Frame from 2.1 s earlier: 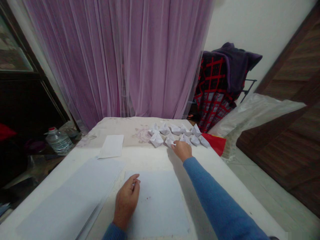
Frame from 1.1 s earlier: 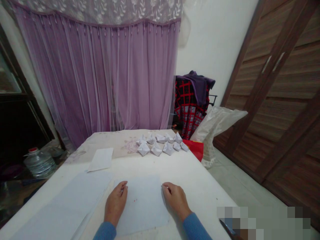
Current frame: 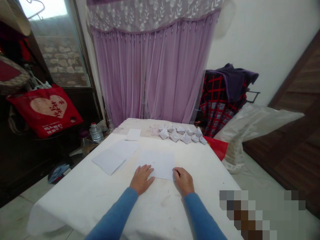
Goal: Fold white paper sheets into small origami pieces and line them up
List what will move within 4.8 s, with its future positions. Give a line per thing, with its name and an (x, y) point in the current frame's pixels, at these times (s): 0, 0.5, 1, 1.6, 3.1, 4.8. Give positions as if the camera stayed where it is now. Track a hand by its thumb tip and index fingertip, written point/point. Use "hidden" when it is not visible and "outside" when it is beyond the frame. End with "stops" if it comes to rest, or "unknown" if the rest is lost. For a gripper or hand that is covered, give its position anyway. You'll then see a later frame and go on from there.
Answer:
left hand: (152, 178)/(153, 170) (149, 175)/(151, 169) (122, 162)/(120, 163) (116, 158)/(116, 161) (129, 161)/(127, 163) (128, 160)/(129, 163)
right hand: (176, 171)/(172, 170) (176, 172)/(173, 171) (176, 172)/(174, 172) (176, 173)/(174, 172) (176, 173)/(174, 173) (157, 163)/(161, 173)

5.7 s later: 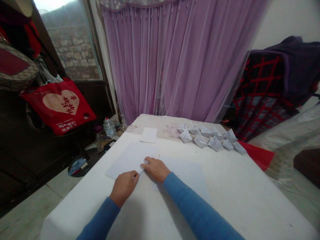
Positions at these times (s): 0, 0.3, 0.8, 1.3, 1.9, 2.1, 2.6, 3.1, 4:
white paper sheet: (132, 161) (132, 160) (132, 162) (131, 164) (167, 166) (181, 172) (183, 179) (180, 176) (186, 177)
left hand: (137, 175)/(138, 178) (135, 175)/(137, 178) (115, 173)/(119, 169) (106, 181)/(113, 167) (152, 179)/(152, 163) (168, 183)/(172, 181) (168, 181)/(167, 171) (167, 177)/(164, 161) (188, 170)/(184, 164)

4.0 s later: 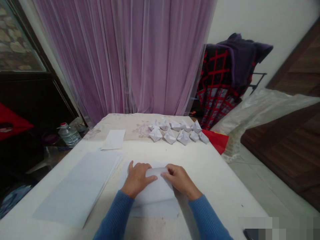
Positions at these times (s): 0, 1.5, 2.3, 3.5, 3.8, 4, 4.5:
white paper sheet: (153, 185) (150, 195) (154, 184) (155, 182) (155, 182) (156, 182) (161, 173)
left hand: (155, 175)/(152, 169) (146, 181)/(147, 181) (150, 168)/(150, 163) (154, 167)/(153, 174) (153, 168)/(153, 174) (154, 168)/(153, 174) (147, 167)/(146, 169)
right hand: (163, 173)/(167, 177) (169, 180)/(166, 179) (163, 163)/(164, 167) (164, 161)/(165, 166) (164, 161)/(166, 167) (164, 160)/(165, 166) (178, 153)/(176, 156)

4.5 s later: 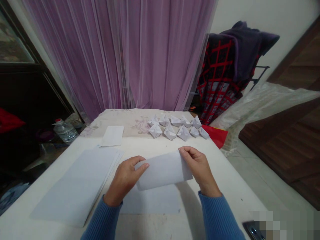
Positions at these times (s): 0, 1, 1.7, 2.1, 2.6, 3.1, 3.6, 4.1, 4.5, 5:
white paper sheet: (162, 171) (161, 166) (161, 166) (158, 166) (153, 171) (150, 175) stops
left hand: (148, 164)/(147, 167) (139, 154)/(139, 160) (139, 154)/(137, 160) (136, 153)/(136, 158) (134, 154)/(133, 156) (133, 162)/(133, 164) (133, 163)/(131, 161) (138, 165)/(136, 164) (147, 163)/(139, 162) (148, 170)/(139, 163)
right hand: (180, 150)/(178, 152) (187, 148)/(185, 150) (187, 148)/(184, 150) (186, 149)/(183, 152) (175, 154)/(172, 158) (169, 161)/(166, 165) (168, 162)/(167, 162) (164, 162)/(162, 164) (156, 162)/(159, 162) (152, 171)/(160, 166)

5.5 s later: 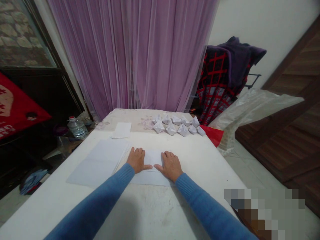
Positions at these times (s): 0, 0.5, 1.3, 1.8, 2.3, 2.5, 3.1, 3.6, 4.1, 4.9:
left hand: (154, 165)/(145, 155) (153, 169)/(145, 155) (146, 173)/(145, 155) (139, 174)/(144, 156) (151, 161)/(145, 153) (150, 166)/(145, 154) (139, 171)/(144, 156) (136, 172)/(143, 156) (135, 172)/(143, 156) (155, 163)/(152, 154)
right hand: (156, 165)/(162, 156) (154, 170)/(161, 155) (171, 174)/(163, 160) (167, 167)/(163, 158) (158, 161)/(162, 160) (154, 166)/(162, 157) (167, 170)/(167, 160) (155, 160)/(153, 151) (161, 163)/(162, 154) (163, 164)/(163, 155)

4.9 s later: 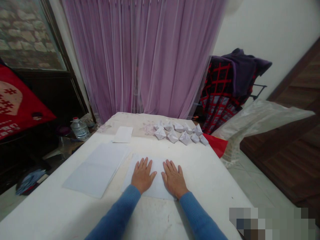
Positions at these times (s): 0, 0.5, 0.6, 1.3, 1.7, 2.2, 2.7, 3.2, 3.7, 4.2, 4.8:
white paper sheet: (157, 169) (153, 169) (156, 169) (155, 169) (155, 169) (154, 168) (154, 168) (153, 169) (152, 170) (152, 168) (149, 168)
left hand: (155, 171)/(152, 161) (149, 169)/(146, 160) (153, 168)/(151, 160) (152, 169)/(149, 159) (149, 170)/(146, 160) unknown
right hand: (164, 173)/(163, 163) (163, 172)/(163, 163) (163, 172)/(163, 163) (163, 172)/(163, 163) (163, 172)/(163, 163) (165, 173)/(164, 164) (168, 176)/(166, 168) (167, 179)/(166, 170) (166, 180)/(165, 172) (166, 179)/(164, 171) (154, 166)/(151, 158)

